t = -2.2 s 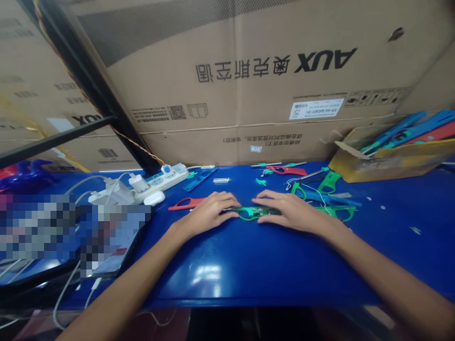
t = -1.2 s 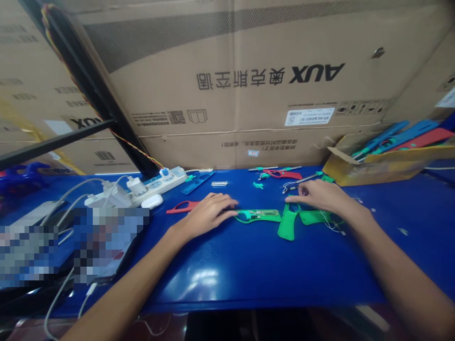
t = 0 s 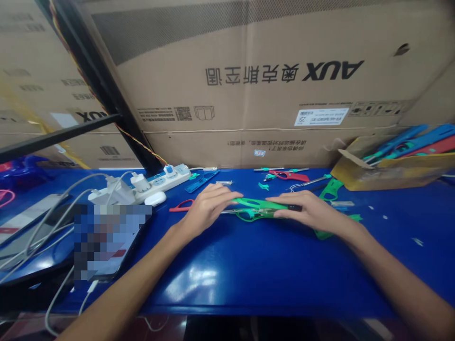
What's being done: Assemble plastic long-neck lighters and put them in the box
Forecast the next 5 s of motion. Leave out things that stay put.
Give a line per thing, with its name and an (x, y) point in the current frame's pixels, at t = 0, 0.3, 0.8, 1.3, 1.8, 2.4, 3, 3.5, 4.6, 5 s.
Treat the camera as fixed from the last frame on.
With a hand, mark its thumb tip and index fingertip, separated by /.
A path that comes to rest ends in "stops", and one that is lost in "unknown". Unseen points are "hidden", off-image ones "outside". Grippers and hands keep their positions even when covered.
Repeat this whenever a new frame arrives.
green long-neck lighter body: (256, 214) (255, 214) (254, 214) (253, 215) (252, 215) (255, 212) (255, 210) (260, 199) (262, 210) (262, 215)
green lighter cover half: (259, 204) (259, 206) (257, 210) (256, 212) (255, 213) (257, 210) (257, 209) (264, 198) (266, 209) (264, 214)
left hand: (235, 204)/(243, 197) (238, 210)/(245, 200) (236, 215)/(238, 212) (237, 214)/(235, 211) (237, 213)/(235, 211) (238, 210)/(235, 209) (240, 208)/(244, 201) (226, 201)/(228, 191) (239, 208)/(241, 202) (245, 214)/(248, 208)
right hand: (274, 215)/(263, 203) (272, 211)/(263, 201) (271, 215)/(264, 206) (272, 218)/(263, 208) (271, 217)/(264, 210) (270, 216)/(269, 209) (264, 214)/(268, 209) (274, 205)/(274, 199) (272, 216)/(264, 207) (269, 220)/(263, 214)

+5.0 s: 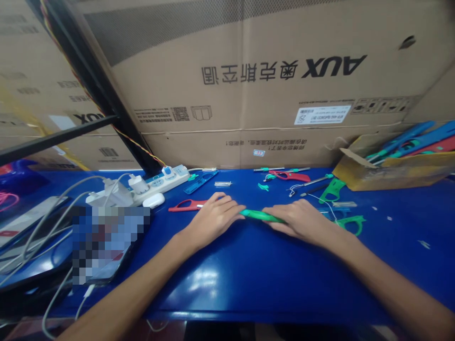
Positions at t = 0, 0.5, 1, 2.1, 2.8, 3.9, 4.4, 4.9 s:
green long-neck lighter body: (261, 217) (261, 220) (268, 215) (262, 248) (257, 247) (258, 247) (261, 244) (261, 244)
green lighter cover half: (263, 216) (264, 219) (273, 214) (276, 248) (278, 248) (278, 247) stops
left hand: (244, 216)/(247, 209) (247, 219)/(247, 213) (247, 216)/(245, 213) (272, 259)/(269, 234) (288, 261)/(282, 241) (287, 258)/(282, 235) (286, 256)/(281, 233) (285, 254)/(280, 232)
right hand: (268, 222)/(262, 216) (265, 225)/(263, 225) (280, 192)/(277, 184) (431, 243)/(424, 246) (417, 237)/(418, 244) (294, 239)/(284, 236) (289, 244)/(281, 242) (291, 243)/(283, 243)

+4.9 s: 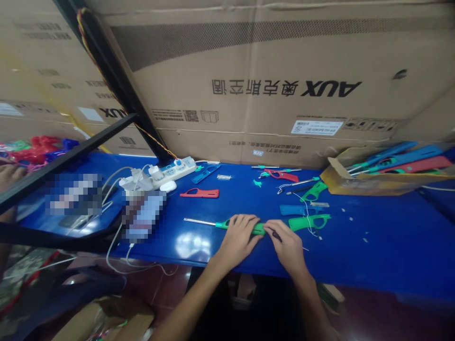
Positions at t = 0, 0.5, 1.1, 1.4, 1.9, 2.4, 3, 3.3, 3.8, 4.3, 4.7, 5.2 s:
left hand: (263, 236)/(262, 220) (262, 236)/(262, 222) (263, 237)/(267, 229) stops
right hand: (268, 229)/(263, 228) (264, 230)/(260, 229) (309, 213)/(294, 233) (295, 207)/(282, 225) (282, 209)/(267, 217) (273, 220)/(264, 211) (274, 219)/(267, 202) (271, 219)/(265, 202) (271, 219)/(263, 207) (270, 219)/(260, 206) (272, 221)/(262, 205) (270, 222)/(261, 214)

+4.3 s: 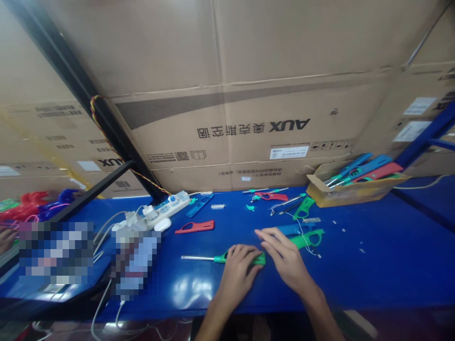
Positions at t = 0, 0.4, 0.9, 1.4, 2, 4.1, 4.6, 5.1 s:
green lighter cover half: (259, 260) (259, 259) (259, 260) (259, 260) (258, 260) hidden hidden (245, 258)

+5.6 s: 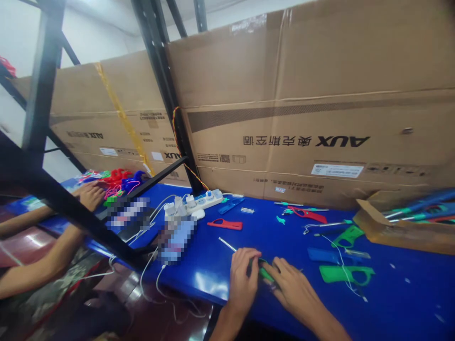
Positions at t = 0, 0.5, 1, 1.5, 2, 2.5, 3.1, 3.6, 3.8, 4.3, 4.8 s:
green long-neck lighter body: (264, 272) (275, 262) (282, 262) (286, 264) (287, 263) (302, 259) outside outside outside stops
green lighter cover half: (267, 274) (278, 265) (285, 265) (288, 267) (289, 266) (304, 262) outside outside outside stops
blue lighter shell half: (230, 205) (230, 205) (230, 205) (230, 205) (230, 205) (230, 205) (230, 205) (230, 205) (230, 205) (235, 202) (279, 216)
left hand: (255, 257)/(262, 257) (264, 263)/(272, 266) (272, 271)/(281, 276) (272, 273)/(281, 278) (273, 272)/(281, 278) (273, 271)/(280, 277) (274, 270)/(279, 277) (272, 265)/(278, 265) (251, 222)/(255, 221) (230, 208)/(229, 210) (269, 232)/(272, 229)
right hand: (272, 279)/(261, 264) (280, 275)/(274, 263) (281, 271)/(277, 259) (281, 270)/(280, 271) (283, 268)/(281, 272) (297, 267)/(291, 254) outside (416, 194)/(400, 191) (345, 210)/(328, 194) (284, 241)/(269, 234) (275, 235)/(269, 226)

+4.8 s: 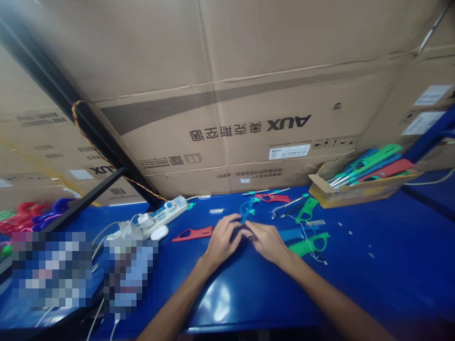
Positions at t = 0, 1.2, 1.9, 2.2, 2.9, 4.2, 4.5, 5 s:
blue lighter shell half: (246, 212) (247, 244) stops
red lighter shell half: (274, 198) (268, 200) (276, 217) stops
metal neck tube with green collar: (262, 191) (262, 191) (267, 199) (267, 198) (267, 201) (220, 212) (224, 222) (227, 225)
left hand: (239, 231)/(242, 226) (241, 236)/(240, 234) (238, 232)/(241, 233) (237, 231)/(241, 233) (236, 227)/(233, 239) (232, 221)/(237, 232) (240, 228)/(243, 237) (234, 232)/(238, 228)
right hand: (246, 232)/(239, 224) (286, 208)/(270, 199) (291, 206)/(275, 193) (291, 204)/(276, 192) (292, 204)/(282, 198) (249, 229)/(240, 213) (246, 234)/(235, 225) (254, 231)/(246, 227)

